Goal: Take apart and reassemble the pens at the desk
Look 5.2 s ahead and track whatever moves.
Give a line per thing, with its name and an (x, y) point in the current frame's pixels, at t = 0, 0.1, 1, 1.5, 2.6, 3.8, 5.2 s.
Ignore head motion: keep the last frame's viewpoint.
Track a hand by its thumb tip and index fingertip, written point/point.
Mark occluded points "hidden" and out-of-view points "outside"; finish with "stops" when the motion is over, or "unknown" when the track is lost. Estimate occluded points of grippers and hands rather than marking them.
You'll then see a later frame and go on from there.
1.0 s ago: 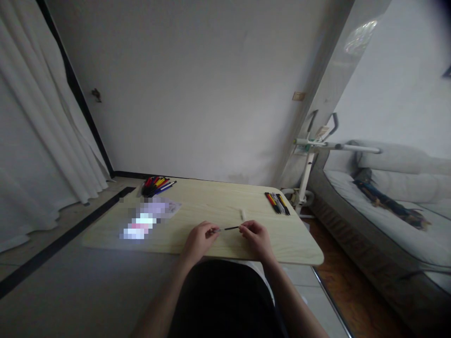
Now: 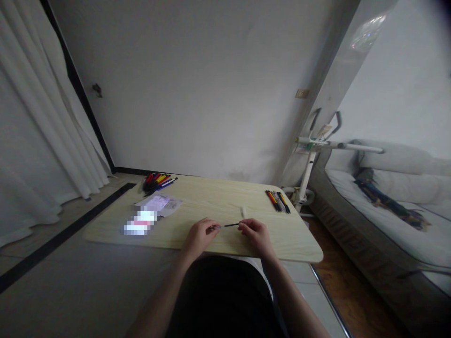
right hand: (241, 225)/(240, 224) (241, 225)/(240, 225) (241, 225)/(239, 226) (241, 226)/(240, 219) (246, 220)/(242, 215) (243, 222)/(239, 219) (243, 226)/(241, 227)

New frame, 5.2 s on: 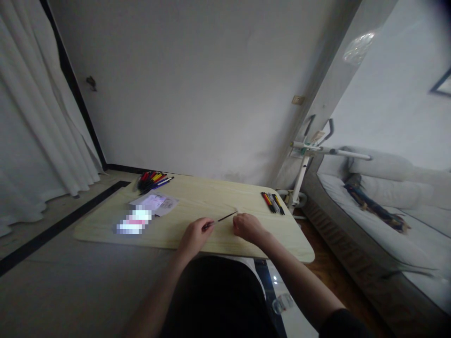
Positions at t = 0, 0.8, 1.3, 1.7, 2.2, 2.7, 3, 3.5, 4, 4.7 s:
right hand: (239, 227)/(237, 228) (241, 230)/(235, 225) (240, 224)/(238, 224) (244, 216)/(242, 217) (246, 216)/(243, 218) (247, 216)/(243, 218) (247, 216)/(243, 217) (247, 216)/(243, 218) (245, 217)/(241, 219) (243, 219)/(240, 220)

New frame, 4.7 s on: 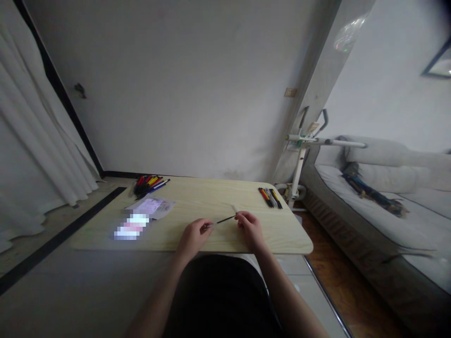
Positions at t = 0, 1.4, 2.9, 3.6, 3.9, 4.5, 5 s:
translucent white pen cap: (234, 208) (234, 208) (236, 211) (245, 213) stops
right hand: (239, 216)/(236, 217) (237, 218)/(234, 214) (242, 214)/(240, 214) (252, 214)/(250, 211) stops

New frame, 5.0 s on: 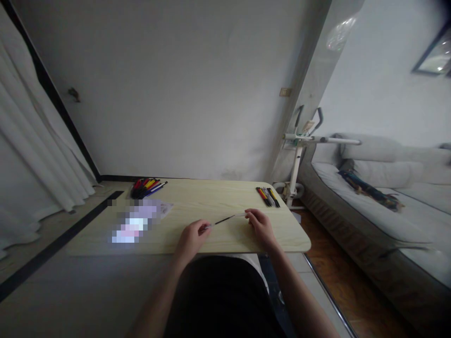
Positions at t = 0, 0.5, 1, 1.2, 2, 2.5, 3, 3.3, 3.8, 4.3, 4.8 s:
translucent white pen cap: (240, 214) (239, 215) (238, 216) (238, 216) (235, 220) (233, 220) stops
right hand: (250, 214)/(246, 212) (250, 215)/(245, 213) (248, 215)/(244, 213) (247, 216)/(243, 214) (243, 218)/(238, 217) (241, 219)/(237, 217) (239, 219)/(235, 217) (239, 219)/(235, 217) stops

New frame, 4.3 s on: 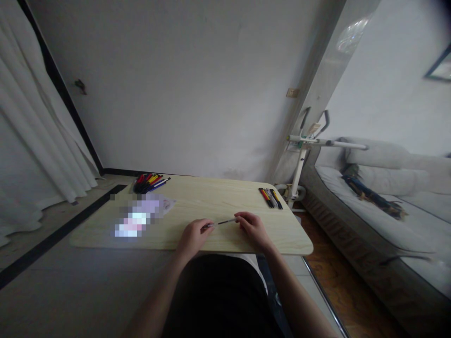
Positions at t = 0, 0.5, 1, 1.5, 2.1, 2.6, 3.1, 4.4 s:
right hand: (240, 218)/(235, 216) (239, 221)/(235, 217) (240, 221)/(237, 218) (240, 221)/(237, 218) (240, 222)/(237, 220) (240, 222)/(237, 220) (241, 221)/(237, 220) (241, 219)/(239, 227)

